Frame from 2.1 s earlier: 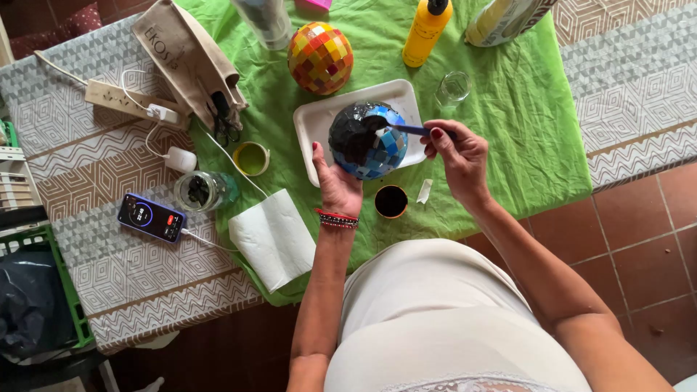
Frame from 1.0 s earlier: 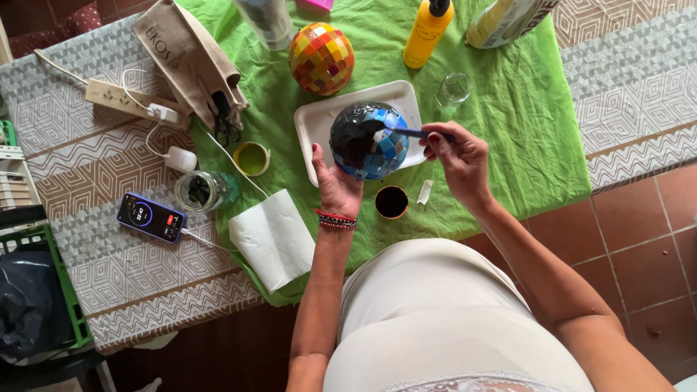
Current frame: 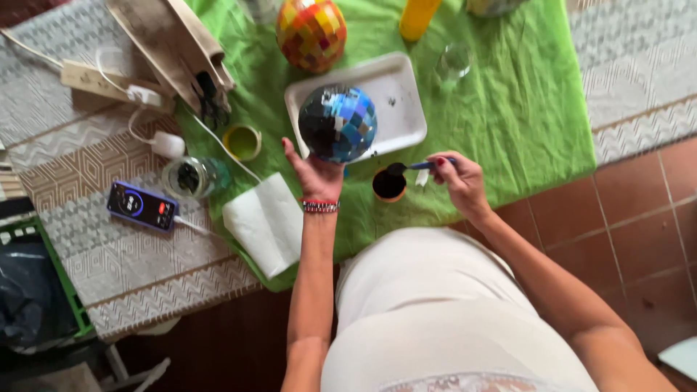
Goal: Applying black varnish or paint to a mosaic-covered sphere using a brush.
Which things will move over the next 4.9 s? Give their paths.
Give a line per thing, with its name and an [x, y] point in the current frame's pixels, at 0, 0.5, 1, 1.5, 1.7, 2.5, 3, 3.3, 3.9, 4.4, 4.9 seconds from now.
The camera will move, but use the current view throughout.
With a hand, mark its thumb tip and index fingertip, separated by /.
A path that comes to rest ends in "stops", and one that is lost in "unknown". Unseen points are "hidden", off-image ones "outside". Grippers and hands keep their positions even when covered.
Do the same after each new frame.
blue mosaic sphere with black coating: [338, 124] [358, 133] [361, 136] [351, 135] [351, 135] [375, 131] [372, 132] [373, 132] [370, 136] stops
blue-handled spoon-like applicator: [418, 167] [409, 171] [410, 170] [413, 175] [415, 172] [415, 120] [415, 124] [421, 119] [418, 132] [423, 129] [425, 131]
left hand: [281, 137]/[318, 124] [304, 143]/[337, 132] [308, 142]/[342, 132] [301, 143]/[331, 134] [301, 144]/[330, 133] [315, 138]/[353, 121] [306, 141]/[346, 122] [307, 146]/[347, 128] [308, 160]/[342, 141] stops
right hand: [437, 159]/[428, 159] [414, 174]/[409, 168] [427, 160]/[417, 162] [435, 164]/[425, 166] [445, 160]/[433, 162] [451, 117]/[436, 114] [451, 128]/[436, 121] [459, 126]/[443, 119] [449, 136]/[434, 129] [455, 135]/[439, 128] [457, 138]/[441, 131]

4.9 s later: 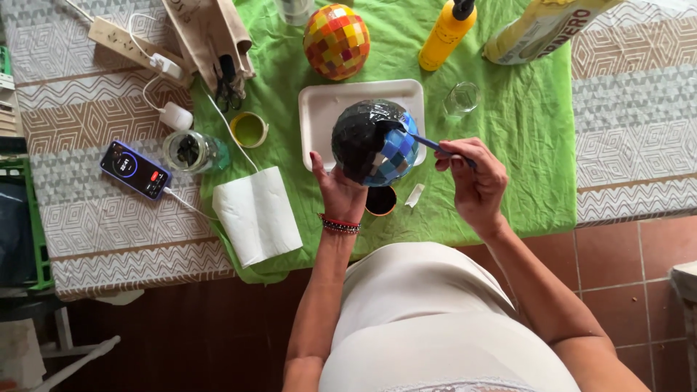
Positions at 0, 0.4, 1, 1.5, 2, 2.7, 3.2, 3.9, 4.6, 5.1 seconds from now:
blue-handled spoon-like applicator: [426, 142] [421, 146] [407, 161] [421, 146] [435, 133] [425, 132] [423, 140] [424, 124] [426, 133] [419, 149]
right hand: [453, 153]/[440, 145] [446, 157]/[433, 148] [427, 164]/[417, 159] [448, 156]/[436, 150] [467, 146]/[453, 137] [446, 147]/[441, 136] [444, 155]/[438, 146] [446, 139]/[441, 128] [450, 152]/[445, 141] [446, 163]/[440, 155]

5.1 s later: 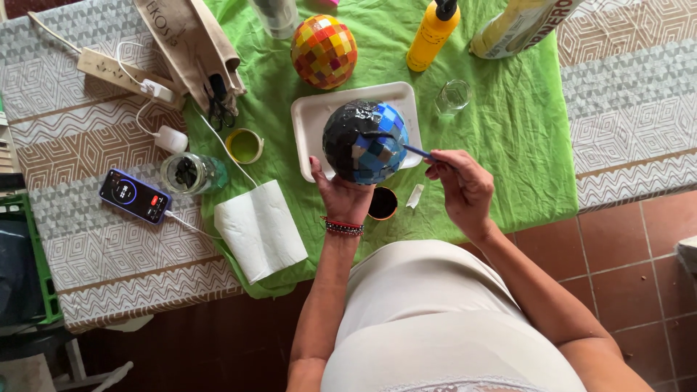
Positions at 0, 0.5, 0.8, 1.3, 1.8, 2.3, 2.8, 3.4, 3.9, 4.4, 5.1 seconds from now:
blue-handled spoon-like applicator: [411, 149] [409, 138] [402, 146] [406, 129] [395, 144] [405, 134] [403, 149] [403, 148] [400, 148] [401, 145] [403, 132]
right hand: [438, 162]/[431, 154] [435, 153]/[428, 143] [428, 161]/[418, 152] [431, 141]/[421, 131] [421, 157]/[410, 150] [431, 146]/[421, 138] [431, 159]/[421, 153] [432, 161]/[421, 156] [429, 158]/[417, 152] [431, 157]/[419, 150] [431, 144]/[418, 135]

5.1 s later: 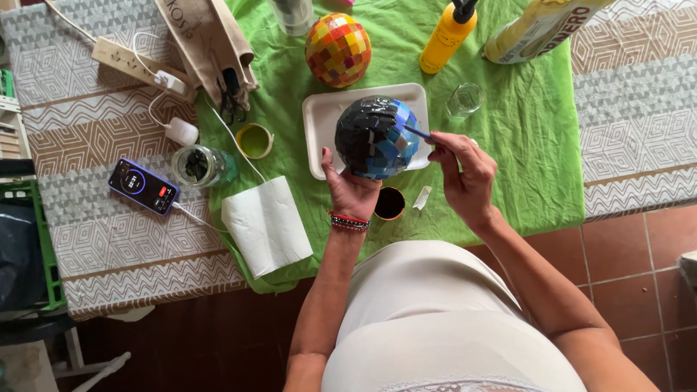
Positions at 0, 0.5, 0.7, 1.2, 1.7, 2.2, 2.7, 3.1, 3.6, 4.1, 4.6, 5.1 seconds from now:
blue-handled spoon-like applicator: [414, 131] [405, 139] [405, 144] [410, 140] [411, 142] [412, 147] [401, 154] [412, 136] [409, 138] [399, 150] [417, 134] [409, 137]
right hand: [441, 144]/[429, 135] [432, 151]/[419, 145] [433, 157]/[422, 151] [437, 151]/[425, 145] [438, 154]/[427, 148] [438, 157]/[428, 151] [430, 164]/[419, 159] [437, 148]/[427, 139] [434, 146]/[428, 136] [423, 158]/[411, 153] [442, 143]/[431, 136] [433, 143]/[424, 133]

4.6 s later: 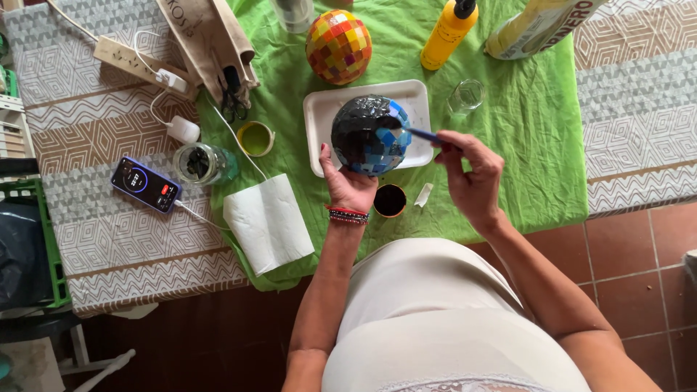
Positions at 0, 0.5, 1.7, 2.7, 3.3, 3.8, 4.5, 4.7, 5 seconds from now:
blue-handled spoon-like applicator: [418, 133] [410, 136] [426, 121] [427, 122] [429, 121] [411, 131] [405, 142] stops
right hand: [443, 142]/[432, 134] [434, 141]/[424, 131] [455, 130]/[453, 117] [453, 135]/[449, 124] [454, 135]/[450, 122] [436, 143]/[428, 130] [435, 156]/[423, 154] stops

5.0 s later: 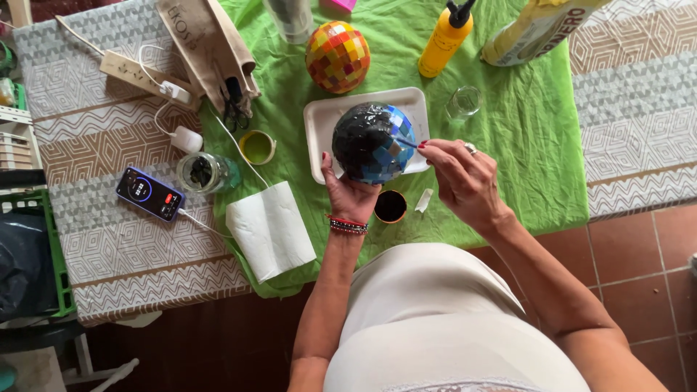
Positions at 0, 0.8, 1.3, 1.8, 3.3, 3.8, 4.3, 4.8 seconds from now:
blue mosaic sphere with black coating: [374, 143] [373, 144] [373, 145] [374, 146] [357, 142] [365, 146] [364, 145] [356, 144]
blue-handled spoon-like applicator: [402, 140] [404, 139] [404, 140] [405, 139] [409, 182] [409, 186] [412, 192] [411, 195]
left hand: [324, 149]/[353, 150] [325, 148]/[354, 149] [326, 149]/[354, 150] [325, 151]/[354, 148] [314, 146]/[340, 147] [320, 148]/[347, 148] [320, 151]/[346, 150] [315, 147]/[338, 150]
right hand: [431, 153]/[419, 152] [435, 149]/[419, 148] [435, 146]/[416, 142] [436, 145]/[420, 140] [426, 188]/[416, 182] [427, 199]/[417, 190] [429, 189]/[421, 186] [436, 191]/[429, 189]

